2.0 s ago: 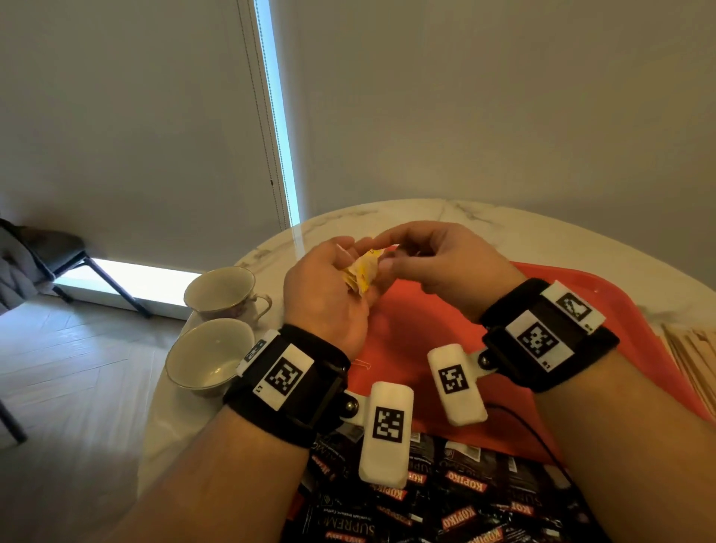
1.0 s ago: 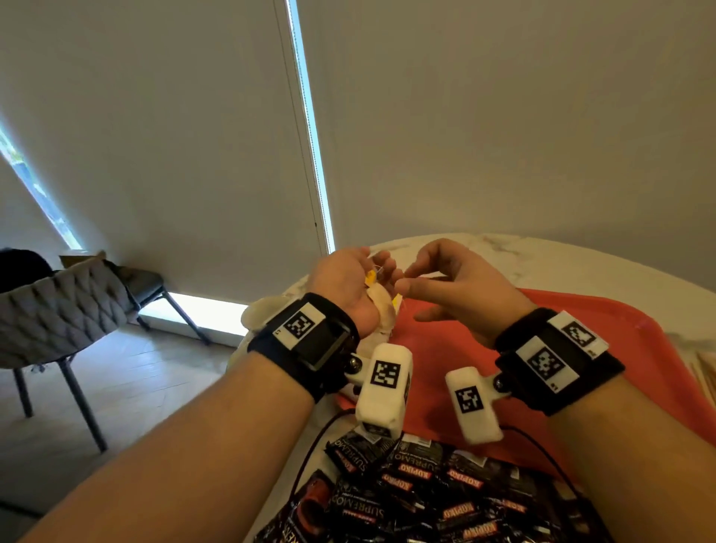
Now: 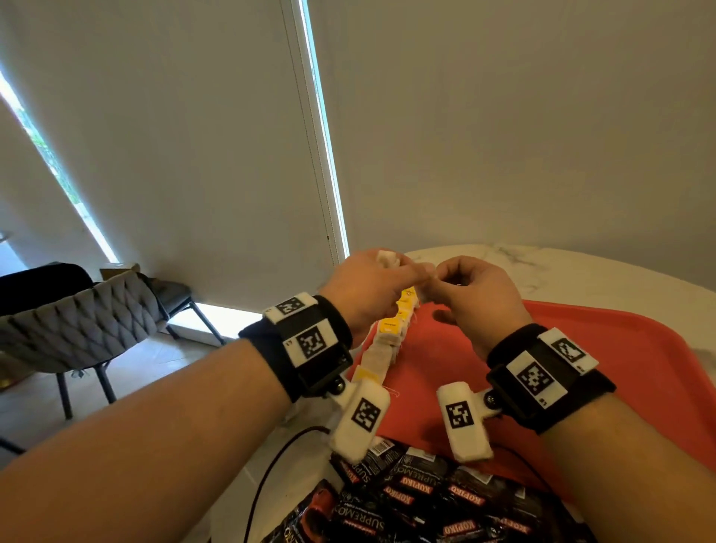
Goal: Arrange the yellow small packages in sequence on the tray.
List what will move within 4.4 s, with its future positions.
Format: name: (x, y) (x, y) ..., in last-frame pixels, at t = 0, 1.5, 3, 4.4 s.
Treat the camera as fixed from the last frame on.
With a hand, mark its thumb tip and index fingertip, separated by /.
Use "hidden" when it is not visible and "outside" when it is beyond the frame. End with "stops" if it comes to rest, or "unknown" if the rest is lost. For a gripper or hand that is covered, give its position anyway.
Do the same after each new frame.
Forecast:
bunch of yellow-tagged tea bags: (387, 260) (292, 248) (368, 265) hidden
yellow-tagged tea bag: (412, 291) (378, 352) (381, 345) (381, 345)
yellow-tagged tea bag: hidden hidden (405, 292) (389, 316)
left hand: (430, 269)/(420, 281) (318, 259)/(320, 257) (406, 272)/(399, 278) (350, 276)/(349, 272)
right hand: (418, 277)/(432, 283) (389, 356)/(392, 351) (407, 291)/(405, 288) (392, 328)/(405, 314)

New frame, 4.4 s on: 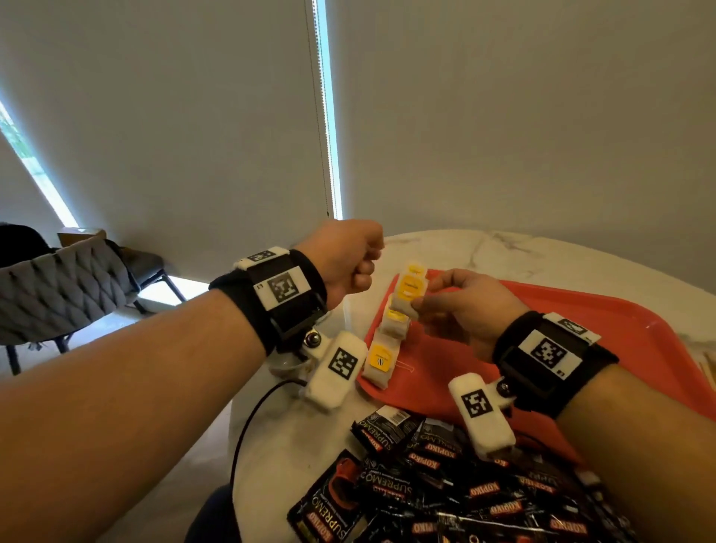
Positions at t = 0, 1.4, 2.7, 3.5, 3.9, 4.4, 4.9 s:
yellow-tagged tea bag: (408, 293) (395, 303) (395, 303) hidden hidden hidden hidden
yellow-tagged tea bag: hidden (399, 257) (404, 335) (391, 334) stops
left hand: (377, 250)/(377, 246) (391, 264)/(400, 253) (396, 251)/(371, 269) (415, 259)/(381, 279) (415, 252)/(380, 272) (420, 240)/(390, 260) (425, 230)/(397, 248)
right hand: (414, 305)/(427, 291) (409, 268)/(401, 262) (413, 351)/(416, 344) (393, 357)/(392, 356) (413, 346)/(412, 347) (420, 316)/(414, 322) (421, 290)/(410, 295)

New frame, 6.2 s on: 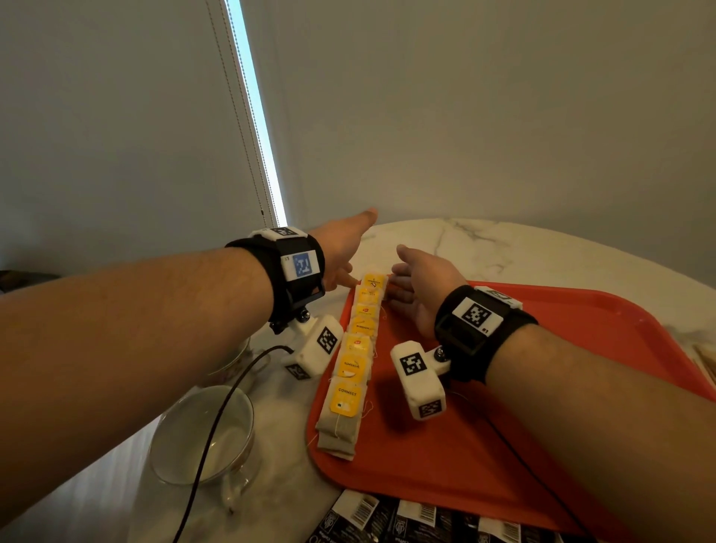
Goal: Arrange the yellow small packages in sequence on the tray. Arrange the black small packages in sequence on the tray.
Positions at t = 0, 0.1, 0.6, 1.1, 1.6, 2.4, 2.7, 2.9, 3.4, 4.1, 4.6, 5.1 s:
left hand: (377, 209)/(349, 234) (381, 207)/(353, 236) (386, 221)/(356, 248) (380, 221)/(350, 243) (371, 233)/(337, 256) (372, 259)/(338, 273) (373, 265)/(333, 277) (374, 276)/(331, 287) (381, 298)/(330, 299) outside outside outside/(359, 528)
right hand: (392, 246)/(390, 268) (390, 245)/(391, 266) (388, 255)/(383, 278) (399, 266)/(385, 292) (397, 276)/(390, 303) (388, 315)/(367, 351) (391, 325)/(380, 364) (385, 335)/(364, 375) (384, 355)/(368, 399) outside outside outside

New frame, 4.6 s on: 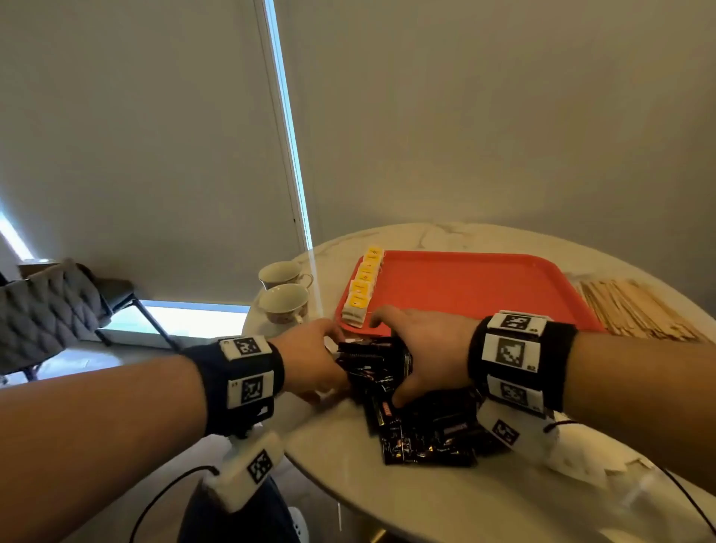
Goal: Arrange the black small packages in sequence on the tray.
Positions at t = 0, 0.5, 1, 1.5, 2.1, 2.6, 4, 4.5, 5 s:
bunch of black coffee sachets: (369, 360) (366, 360) (352, 311) (370, 265) (399, 278) (390, 281) (415, 254) (416, 244) (402, 257)
left hand: (348, 387)/(349, 349) (372, 340)/(364, 340) (353, 338)/(339, 302) (381, 281)/(358, 251) (400, 302)/(376, 286) (381, 356)/(343, 344) (405, 282)/(404, 243) (407, 222)/(425, 229) (403, 254)/(417, 250)
right hand: (391, 402)/(367, 321) (380, 396)/(375, 342) (374, 334)/(395, 333) (387, 279)/(382, 280) (397, 281)/(394, 258) (389, 281)/(383, 265) (420, 253)/(410, 243) (419, 245)/(409, 218) (401, 247)/(402, 211)

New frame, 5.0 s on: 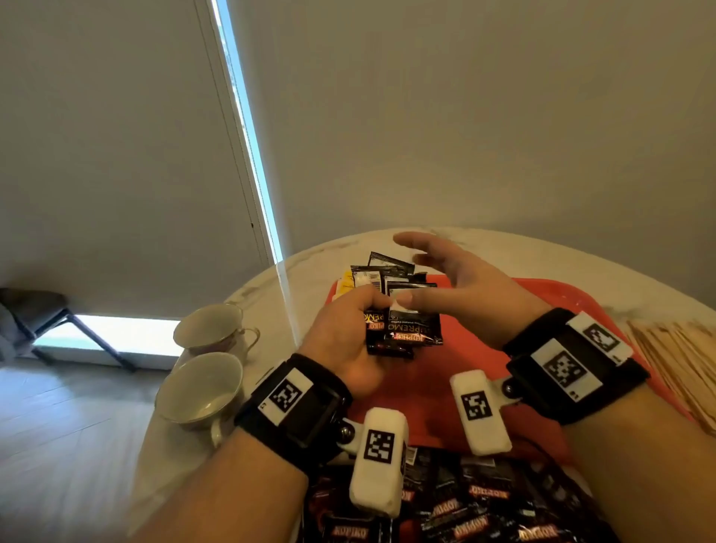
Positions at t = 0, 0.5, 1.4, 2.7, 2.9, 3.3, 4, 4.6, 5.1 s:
bunch of black coffee sachets: (392, 308) (397, 308) (363, 288) (365, 274) (349, 272) (307, 270) (310, 273) (347, 287) (323, 287)
black Kopiko coffee sachet: hidden hidden (431, 276) (420, 274) (401, 267) (405, 277) (378, 278) stops
left hand: (393, 301)/(414, 292) (380, 265)/(428, 274) (384, 299)/(376, 275) (404, 293)/(392, 262) (386, 282)/(371, 259) (342, 257)/(320, 264) (345, 263)/(325, 265) (367, 279)/(350, 269) (341, 258)/(341, 273)
right hand: (391, 299)/(392, 235) (382, 346)/(366, 261) (420, 272)/(427, 256) (430, 240)/(428, 251) (413, 272)/(417, 269) (417, 286)/(416, 283) (394, 285)/(396, 286) (374, 260)/(374, 274) (388, 263)/(395, 250)

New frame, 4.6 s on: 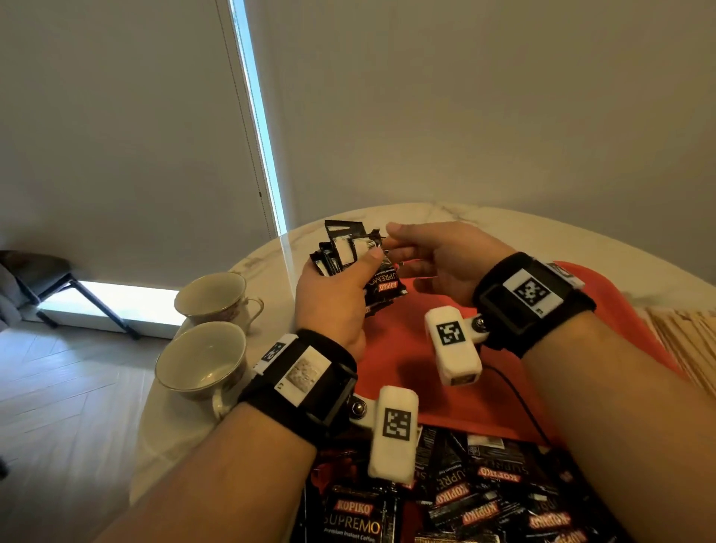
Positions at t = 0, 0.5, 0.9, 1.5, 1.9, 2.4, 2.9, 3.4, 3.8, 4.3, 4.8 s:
bunch of black coffee sachets: (356, 260) (331, 259) (338, 248) (348, 246) (326, 251) (323, 251) (325, 251) (353, 261) (343, 258) (340, 259) (346, 250)
black Kopiko coffee sachet: hidden (393, 221) (383, 237) (401, 243) (401, 226) (392, 263) (383, 262) (389, 265) (389, 265) (389, 265) hidden
black Kopiko coffee sachet: hidden hidden hidden hidden hidden hidden hidden hidden (392, 247) (375, 244) (391, 240)
left hand: (378, 252)/(360, 241) (351, 229)/(351, 245) (372, 256)/(356, 236) (391, 263)/(369, 236) (355, 242)/(344, 245) (351, 241)/(342, 246) (355, 240)/(343, 247) (375, 252)/(356, 244) (353, 240)/(350, 241) (353, 229)/(355, 238) (385, 258)/(364, 240)
right hand: (386, 233)/(385, 248) (401, 236)/(409, 222) (394, 239)/(397, 198) (408, 204)/(402, 216) (412, 242)/(416, 231) (405, 268)/(408, 269) (399, 267)/(407, 271) (397, 235)/(398, 248) (401, 238)/(405, 237) (395, 253)/(385, 248) (399, 233)/(400, 219)

